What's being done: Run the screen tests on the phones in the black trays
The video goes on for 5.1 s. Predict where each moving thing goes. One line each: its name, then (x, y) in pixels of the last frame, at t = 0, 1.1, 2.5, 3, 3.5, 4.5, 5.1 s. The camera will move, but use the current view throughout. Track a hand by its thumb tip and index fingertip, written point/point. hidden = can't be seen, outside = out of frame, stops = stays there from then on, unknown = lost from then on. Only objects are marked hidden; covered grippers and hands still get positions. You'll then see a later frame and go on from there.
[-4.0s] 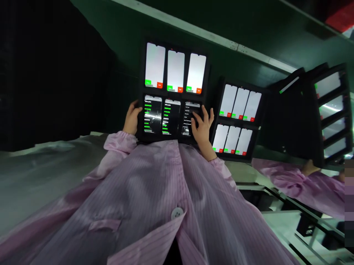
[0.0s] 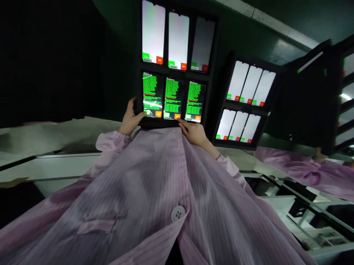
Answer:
black tray of six phones: (176, 73) (176, 73) (178, 73) (195, 75) (253, 115) (252, 111) (252, 111)
left hand: (146, 113)/(138, 94) (144, 114)/(139, 94) (144, 106)/(138, 100) (155, 91)/(154, 104) (216, 128)/(214, 128) (165, 101)/(153, 81) (163, 100)/(153, 81)
right hand: (179, 124)/(176, 118) (177, 122)/(175, 118) (206, 119)/(202, 116) (226, 116)/(216, 123) (274, 147)/(261, 145) (187, 107)/(197, 95) (182, 111)/(195, 91)

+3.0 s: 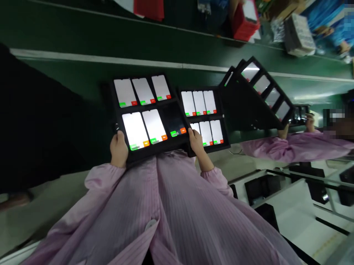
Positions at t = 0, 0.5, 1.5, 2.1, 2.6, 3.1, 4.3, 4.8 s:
black tray of six phones: (148, 108) (207, 120) (207, 117) stops
left hand: (123, 129)/(125, 139) (188, 140)/(187, 141) (138, 134)/(124, 123) (136, 134)/(124, 122) (136, 134)/(122, 122) (137, 134)/(122, 122) (117, 129)/(117, 128) unknown
right hand: (189, 128)/(187, 136) (238, 138)/(231, 141) (158, 132)/(164, 121) (155, 136)/(160, 119) (156, 132)/(152, 125) (150, 136)/(151, 132) (166, 140)/(165, 135) (167, 127)/(170, 127)

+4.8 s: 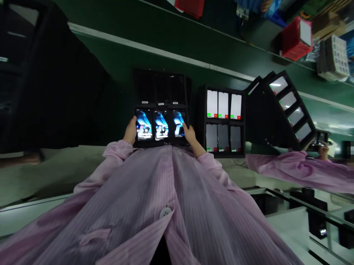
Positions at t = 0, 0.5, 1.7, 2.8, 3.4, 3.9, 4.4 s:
right hand: (181, 123)/(184, 124) (182, 118)/(186, 114) (171, 99)/(177, 93) (167, 99)/(165, 95) (165, 104)/(164, 97) (161, 99)/(161, 94) (177, 99)/(177, 95)

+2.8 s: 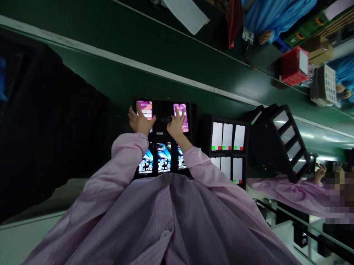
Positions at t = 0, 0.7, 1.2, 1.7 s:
left hand: (154, 116)/(137, 102) (145, 116)/(133, 104) (144, 125)/(133, 111) (138, 110)/(135, 108)
right hand: (169, 123)/(166, 117) (167, 131)/(167, 122) (163, 124)/(163, 117) (180, 124)/(180, 119)

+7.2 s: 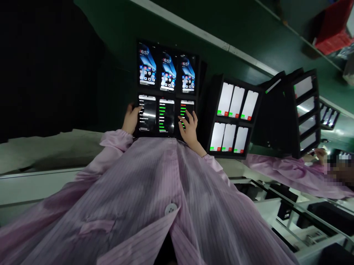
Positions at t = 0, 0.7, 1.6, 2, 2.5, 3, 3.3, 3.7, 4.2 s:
right hand: (179, 121)/(176, 116) (171, 128)/(169, 123) (168, 121)/(168, 111) (168, 118)/(168, 110) (186, 119)/(186, 114) (187, 119)/(186, 113) (188, 127)/(185, 124) (180, 129)/(178, 127) (167, 130)/(165, 130)

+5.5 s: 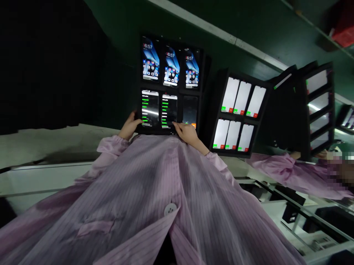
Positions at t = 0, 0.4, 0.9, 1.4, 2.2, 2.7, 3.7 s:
left hand: (143, 120)/(141, 109) (139, 113)/(137, 102) (151, 80)/(136, 60) (151, 87)/(134, 57) (152, 81)/(137, 60) (144, 65)/(139, 58) (143, 66)/(139, 62)
right hand: (172, 124)/(170, 123) (190, 122)/(184, 123) (189, 97)/(188, 93) (171, 93)/(169, 86) (191, 98)/(189, 95) (190, 89)/(189, 84) (164, 74)/(164, 70)

